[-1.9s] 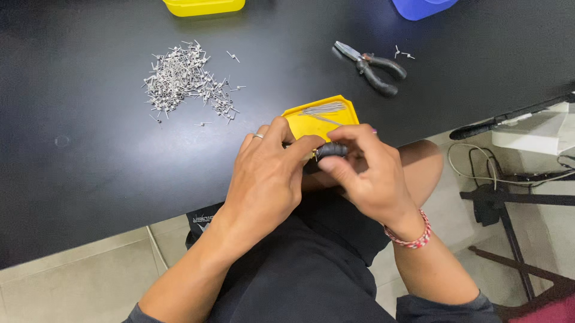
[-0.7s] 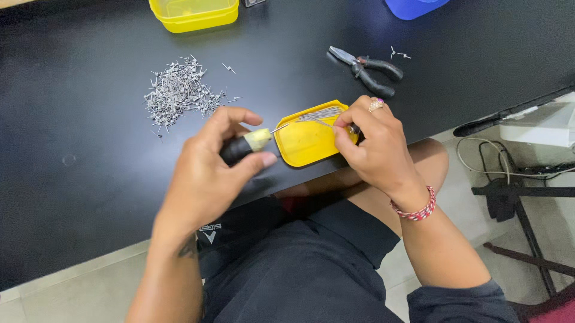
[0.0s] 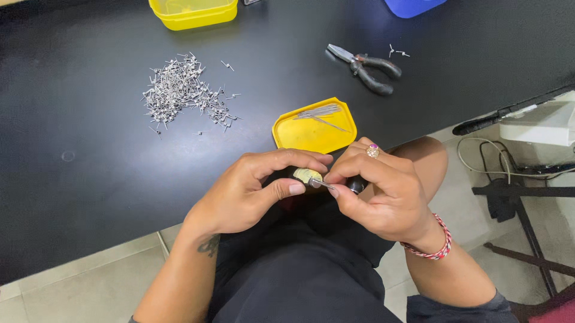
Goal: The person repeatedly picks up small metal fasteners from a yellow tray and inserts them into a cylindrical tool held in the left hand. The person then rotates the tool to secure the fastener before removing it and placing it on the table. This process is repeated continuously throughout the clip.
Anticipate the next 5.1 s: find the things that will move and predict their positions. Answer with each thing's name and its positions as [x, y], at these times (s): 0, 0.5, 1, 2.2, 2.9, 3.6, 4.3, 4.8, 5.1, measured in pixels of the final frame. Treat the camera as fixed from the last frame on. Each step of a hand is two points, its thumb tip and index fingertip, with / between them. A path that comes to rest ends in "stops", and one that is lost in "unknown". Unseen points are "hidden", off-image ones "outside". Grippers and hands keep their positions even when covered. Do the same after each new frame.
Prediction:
black-handled mandrel tool with pale yellow tip: [302, 174] [289, 168] [291, 167] [305, 170] [303, 161] [206, 141] [294, 167] [299, 169] [298, 171]
black cylindrical winding tool: [356, 185] [338, 183] [338, 157] [334, 163] [334, 154] [362, 129] [361, 177] [352, 189] [350, 179]
thin metal pin: [323, 184] [311, 169] [310, 167] [317, 165] [317, 158] hidden hidden hidden hidden
thin metal pin: hidden hidden hidden hidden hidden [326, 122] [324, 166] [323, 178] [322, 178]
left hand: [305, 185]/[325, 171] [310, 178]/[313, 163] [299, 173]/[310, 161] [301, 166]/[319, 158] [294, 162]/[315, 149] [229, 151]/[200, 150] [299, 178]/[314, 157] [304, 181]/[324, 163] [302, 181]/[324, 165]
right hand: [329, 184]/[331, 184] [321, 169]/[319, 170] [339, 162]/[332, 162] [340, 141]/[339, 190] [324, 164]/[335, 147] [339, 127]/[339, 122] [340, 159]/[343, 169] [327, 173]/[328, 177] [327, 173]/[327, 178]

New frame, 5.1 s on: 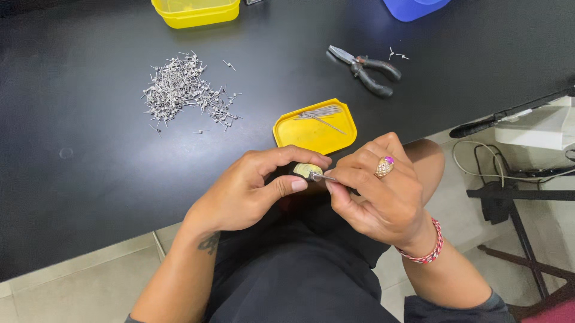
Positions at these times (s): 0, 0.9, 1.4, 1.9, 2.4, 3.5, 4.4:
black-handled mandrel tool with pale yellow tip: [301, 170] [294, 165] [302, 170] [307, 166] [306, 163] [229, 123] [291, 165]
black cylindrical winding tool: [352, 178] [346, 156] [336, 166] [332, 162] [332, 159] [375, 120] [365, 184]
thin metal pin: [325, 178] [313, 166] [319, 171] [317, 170] [317, 160] hidden [239, 130]
left hand: [305, 180]/[326, 164] [303, 173]/[311, 160] [307, 179]/[314, 169] [298, 169]/[319, 157] [296, 166]/[318, 154] [260, 134]/[255, 121] [296, 175]/[314, 156]
right hand: [330, 173]/[330, 177] [344, 164]/[342, 149] [337, 171]/[339, 157] [336, 172]/[332, 148] [329, 168]/[340, 151] [351, 118]/[350, 116] [343, 174]/[348, 182]

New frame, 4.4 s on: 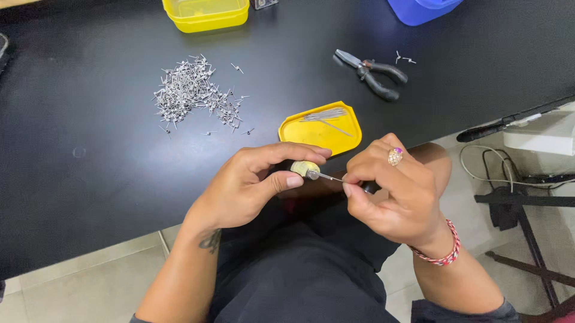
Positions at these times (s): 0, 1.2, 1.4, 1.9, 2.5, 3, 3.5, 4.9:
black-handled mandrel tool with pale yellow tip: [297, 167] [286, 164] [287, 164] [294, 168] [302, 175] [310, 171] [311, 167] [217, 143]
black cylindrical winding tool: [370, 187] [339, 172] [341, 155] [342, 161] [336, 172] [334, 167] [337, 162] [355, 133]
thin metal pin: [332, 179] [312, 167] [308, 166] [316, 171] [321, 178] [320, 172] [322, 164] hidden
left hand: [302, 176]/[320, 158] [298, 171]/[308, 158] [297, 171]/[306, 158] [302, 177]/[311, 164] [308, 184]/[315, 175] [302, 173]/[320, 164] [299, 168]/[323, 159] [237, 149]/[216, 142]
right hand: [348, 176]/[353, 184] [326, 178]/[321, 167] [341, 164]/[343, 149] [345, 162]/[338, 168] [337, 176]/[339, 160] [345, 161]/[361, 185] [343, 159]/[334, 154] [345, 126]/[343, 129]

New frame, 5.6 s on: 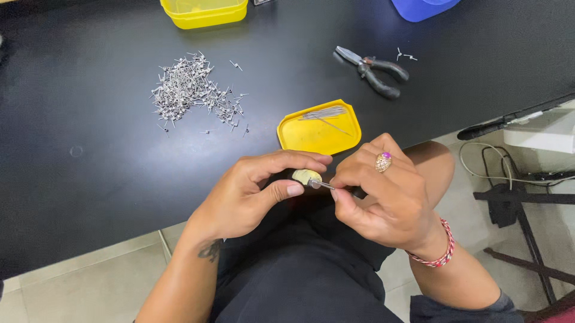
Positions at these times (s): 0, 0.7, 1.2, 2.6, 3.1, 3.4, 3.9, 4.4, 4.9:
black-handled mandrel tool with pale yellow tip: [299, 176] [299, 170] [312, 169] [316, 167] [317, 163] [298, 153] [210, 135] [303, 164] [315, 175]
black cylindrical winding tool: [358, 191] [352, 186] [353, 160] [345, 162] [344, 159] [403, 128] [353, 132] [376, 170] [377, 197]
thin metal pin: [325, 185] [321, 171] [333, 172] [330, 165] [336, 161] hidden hidden hidden hidden
thin metal pin: hidden hidden hidden hidden hidden hidden hidden [340, 163] [340, 186]
left hand: [302, 184]/[323, 170] [314, 177]/[322, 163] [320, 178]/[328, 167] [313, 170]/[320, 154] [315, 169]/[322, 155] [318, 162]/[311, 140] [229, 138]/[210, 134] [307, 171]/[321, 152] [321, 184]/[341, 172]
right hand: [336, 181]/[341, 188] [335, 172]/[331, 168] [351, 168]/[345, 167] [342, 165]/[352, 149] [349, 155]/[353, 168] [392, 138]/[408, 121] [342, 121]/[342, 125] [362, 158]/[364, 165] [349, 187]/[344, 188]

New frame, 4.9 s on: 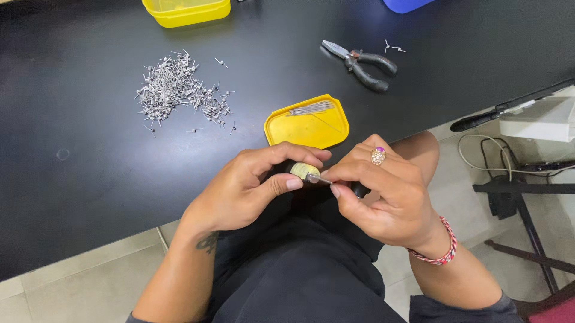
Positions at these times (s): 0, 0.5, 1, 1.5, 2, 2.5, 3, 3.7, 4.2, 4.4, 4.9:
black-handled mandrel tool with pale yellow tip: [297, 170] [287, 165] [296, 165] [302, 168] [308, 166] [307, 164] [291, 152] [221, 139] [285, 166] [291, 171] [287, 172]
black cylindrical winding tool: [359, 189] [337, 171] [336, 155] [327, 161] [332, 161] [331, 158] [351, 137] [351, 158] [352, 177] [351, 188] [349, 185]
thin metal pin: [323, 179] [314, 167] [318, 168] [315, 163] [318, 171] [318, 163] hidden hidden hidden hidden hidden
left hand: [302, 178]/[323, 166] [304, 173]/[310, 159] [304, 174]/[314, 162] [303, 176]/[305, 157] [294, 173]/[310, 146] [300, 165]/[323, 146] [306, 160]/[299, 140] [238, 139]/[233, 134] [289, 175]/[305, 153] [295, 181]/[316, 164] [307, 182]/[301, 166]
right hand: [332, 181]/[327, 181] [323, 174]/[327, 166] [339, 161]/[327, 165] [333, 160]/[330, 155] [332, 151]/[332, 167] [340, 142]/[342, 179] [339, 151]/[341, 130] [335, 119]/[339, 123] [333, 159]/[339, 174] [327, 174]/[339, 186] [321, 178]/[316, 176]

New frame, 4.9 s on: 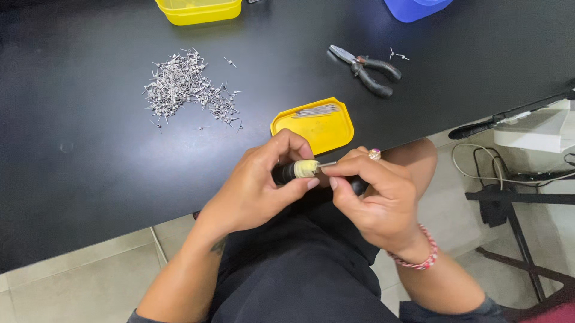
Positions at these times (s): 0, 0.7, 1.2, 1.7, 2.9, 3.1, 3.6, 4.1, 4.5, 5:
black-handled mandrel tool with pale yellow tip: [296, 170] [294, 165] [303, 168] [305, 163] [285, 147] [224, 131] [236, 140] [258, 143] [289, 158] [301, 168]
black cylindrical winding tool: [357, 185] [343, 157] [336, 161] [334, 157] [381, 126] [369, 113] [358, 119] [347, 125] [360, 162] [359, 183]
thin metal pin: hidden hidden hidden hidden hidden hidden hidden hidden [322, 156] [326, 177]
left hand: [314, 181]/[309, 165] [304, 174]/[314, 158] [308, 176]/[312, 164] [299, 170]/[313, 155] [301, 154]/[292, 133] [253, 138]/[244, 126] [253, 144]/[243, 135] [277, 148]/[274, 131] [292, 163]/[308, 143] [306, 175]/[325, 162]
right hand: [329, 177]/[324, 176] [341, 160]/[336, 158] [337, 172]/[339, 151] [335, 164]/[340, 148] [372, 137]/[382, 116] [348, 113]/[343, 104] [324, 120]/[326, 105] [331, 120]/[334, 125] [335, 149]/[341, 156] [329, 175]/[328, 176]

